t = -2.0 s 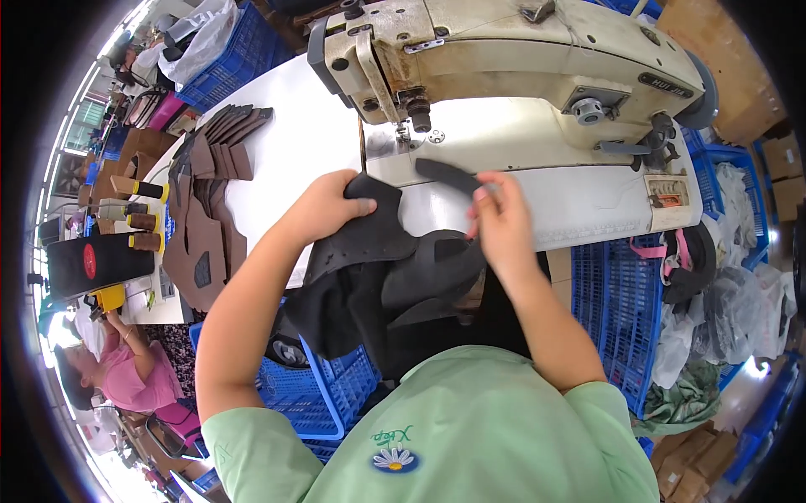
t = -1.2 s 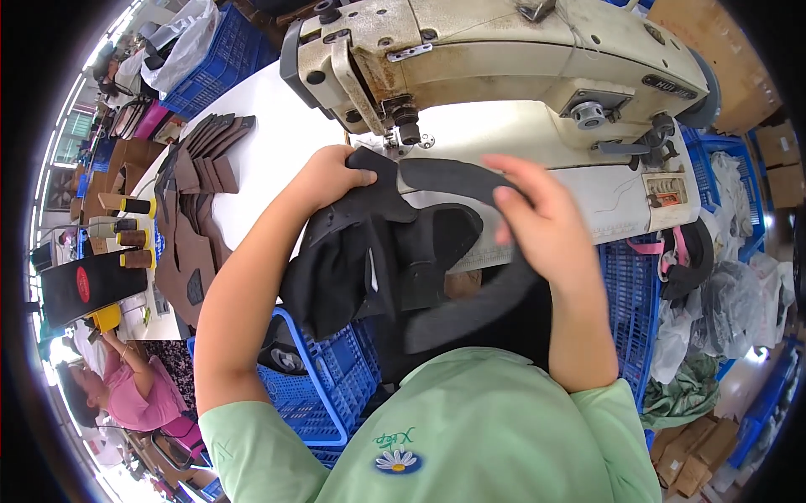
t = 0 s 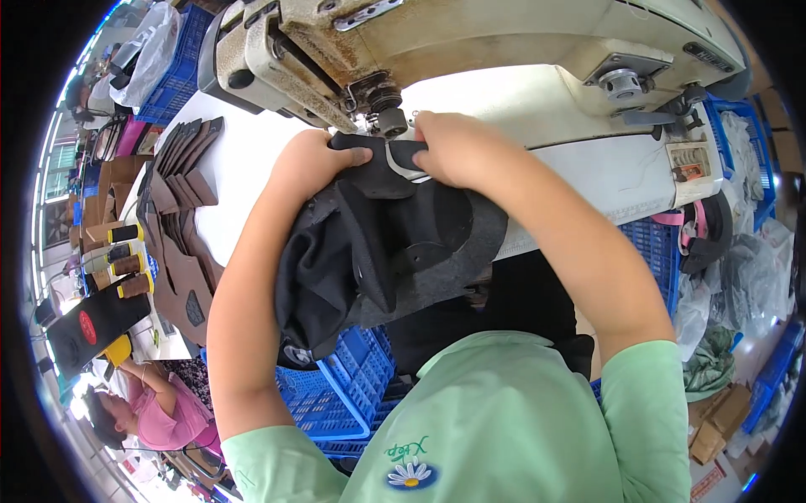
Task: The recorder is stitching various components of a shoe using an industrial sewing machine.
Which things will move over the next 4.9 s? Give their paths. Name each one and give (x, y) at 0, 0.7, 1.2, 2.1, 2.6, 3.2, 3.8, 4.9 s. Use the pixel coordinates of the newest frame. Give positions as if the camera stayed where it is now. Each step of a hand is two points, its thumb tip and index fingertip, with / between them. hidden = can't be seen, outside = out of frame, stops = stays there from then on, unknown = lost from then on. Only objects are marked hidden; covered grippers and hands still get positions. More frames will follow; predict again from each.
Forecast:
black fabric shoe upper: (371, 233) (373, 240) (371, 226) (371, 227) (370, 222) (370, 223) (364, 220) (365, 217)
curved black trim strip: (489, 233) (481, 245) (481, 226) (483, 216) (485, 206) (486, 201) (479, 204) (481, 198)
left hand: (367, 157)/(343, 157) (367, 155)/(345, 157) (358, 144)/(337, 153) (360, 143)/(339, 147) (361, 140)/(338, 137) (359, 135)/(334, 133) (347, 132)/(317, 139) unknown
right hand: (416, 157)/(426, 138) (405, 164)/(408, 145) (399, 150)/(404, 132) (395, 145)/(403, 126) (395, 133)/(405, 115) stops

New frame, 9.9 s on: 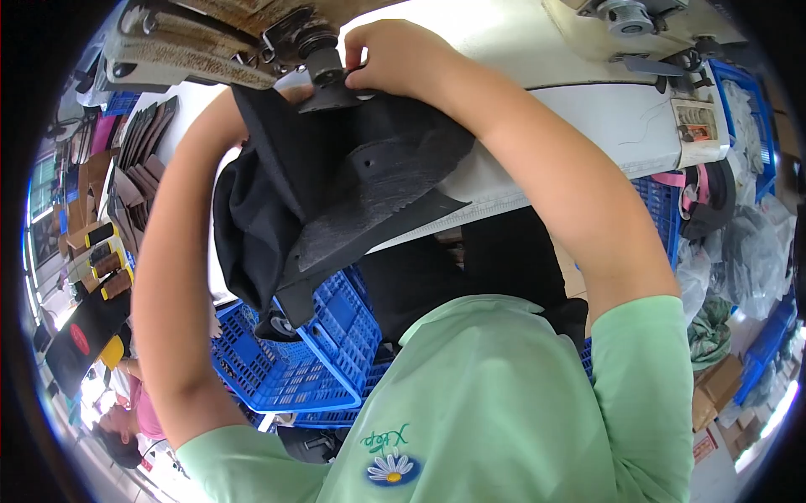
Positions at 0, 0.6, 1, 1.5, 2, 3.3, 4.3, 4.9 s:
black fabric shoe upper: (321, 176) (321, 183) (321, 178) (324, 170) (314, 161) (304, 150) (262, 137) (260, 132)
curved black trim strip: (447, 151) (434, 160) (443, 162) (444, 158) (431, 157) (396, 175) (352, 87) (383, 125)
left hand: (309, 87)/(289, 84) (331, 123)/(311, 89) (320, 117)/(311, 86) (316, 106)/(303, 90) (312, 94)/(295, 79) (285, 74)/(284, 59) (368, 220)/(359, 155) (362, 137)/(363, 103)
right hand: (348, 84)/(356, 68) (357, 86)/(357, 69) (360, 85)/(365, 68) (360, 81)/(377, 64) (364, 79)/(374, 65) (363, 100)/(364, 84) (383, 89)/(371, 83) (408, 108)/(377, 91)

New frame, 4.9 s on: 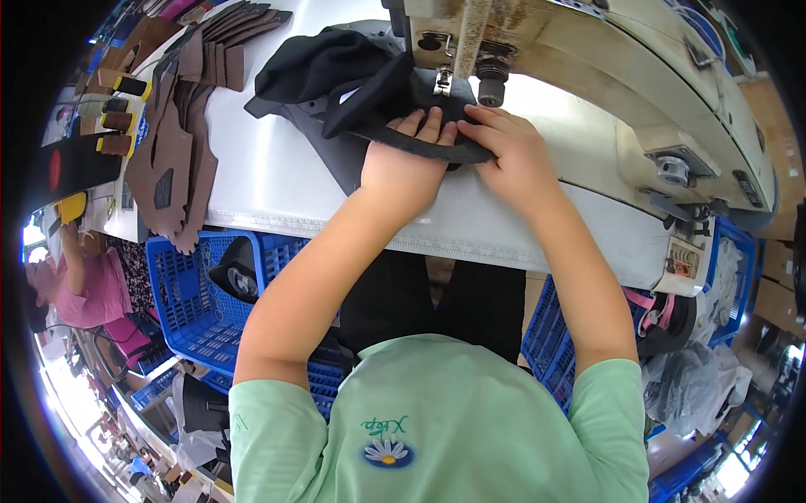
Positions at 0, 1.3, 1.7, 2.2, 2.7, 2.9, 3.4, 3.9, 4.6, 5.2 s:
black fabric shoe upper: (353, 94) (351, 71) (350, 72) (359, 68) (366, 57) (362, 62) (361, 64) (364, 65) (362, 45) (346, 46)
curved black trim strip: (453, 152) (441, 142) (435, 140) (419, 150) (435, 153) (422, 161) (412, 164) (413, 164) (431, 137) (434, 120)
left hand: (430, 152)/(448, 126) (406, 134)/(436, 114) (408, 130)/(436, 113) (392, 151)/(417, 129) (382, 147)/(412, 133) (378, 147)/(422, 128) (367, 142)/(414, 123) (374, 143)/(411, 129) (382, 120)/(415, 108) (386, 109)/(413, 97)
right hand: (479, 151)/(466, 124) (473, 153)/(458, 119) (468, 157)/(455, 119) (460, 157)/(448, 128) (453, 163)/(440, 137) (452, 164)/(439, 142) (435, 181)/(425, 157) (435, 184)/(427, 157) (434, 177)/(429, 147) (433, 171)/(431, 139)

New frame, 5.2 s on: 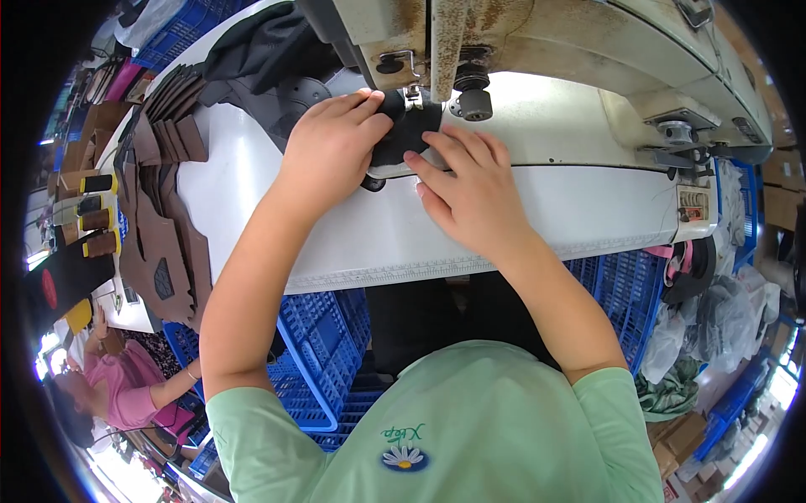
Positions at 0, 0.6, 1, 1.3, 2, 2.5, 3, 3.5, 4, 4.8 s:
black fabric shoe upper: (296, 86) (274, 97) (260, 108) (258, 109) (254, 109) (253, 130) (262, 156) (278, 181) (283, 160) (284, 160)
curved black trim strip: (413, 136) (407, 137) (417, 126) (407, 114) (363, 145) (375, 146) (389, 146) (401, 143) (400, 139) (408, 138)
left hand: (360, 138)/(383, 118) (366, 136)/(377, 124) (383, 138)/(384, 132) (391, 159)/(394, 144) (313, 178)/(332, 157) (333, 196)/(349, 168) (367, 201)/(374, 173) (394, 197)/(396, 173) (348, 223)/(367, 168) (348, 209)/(344, 167)
right hand: (427, 190)/(416, 158) (421, 187)/(422, 149) (421, 181)/(433, 139) (408, 176)/(420, 130) (406, 167)/(401, 141) (414, 162)/(410, 137) (415, 163)/(414, 139) (420, 160)/(412, 132) (422, 149)/(413, 125) (399, 233)/(394, 220)

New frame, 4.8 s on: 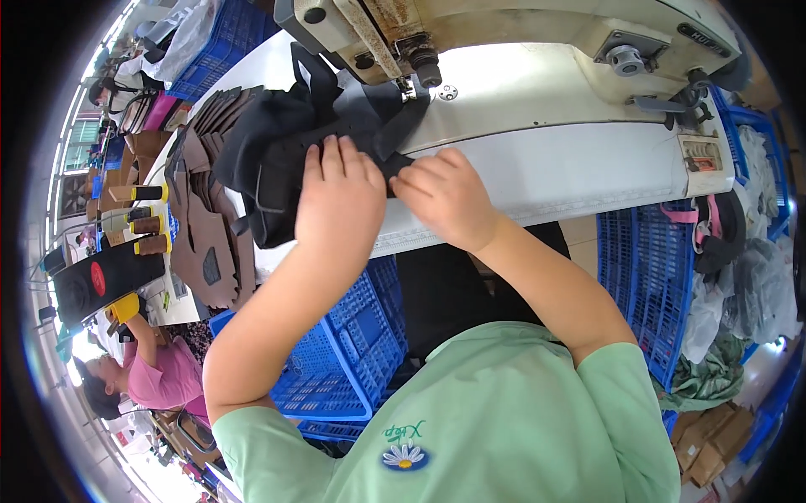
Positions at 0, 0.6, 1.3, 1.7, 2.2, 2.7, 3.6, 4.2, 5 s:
black fabric shoe upper: (309, 148) (326, 160) (332, 161) (335, 164) (352, 174) (358, 177) (360, 171) (360, 165) (357, 163)
curved black trim strip: (405, 122) (412, 108) (417, 115) (419, 114) (425, 115) (426, 112) (428, 98) stops
left hand: (364, 186)/(357, 152) (375, 191)/(373, 160) (374, 202)/(379, 168) (385, 202)/(386, 168) (422, 198)/(412, 170) (428, 198)/(418, 172) (435, 181)/(422, 155) (422, 184)/(421, 151) (419, 188)/(416, 158)
right hand: (407, 200)/(401, 190) (420, 153)/(398, 136) (423, 157)/(408, 141) (427, 157)/(411, 143) (452, 149)/(428, 139) (453, 148)/(433, 137) (458, 128)/(435, 117) (457, 128)/(433, 117) (448, 134)/(430, 117)

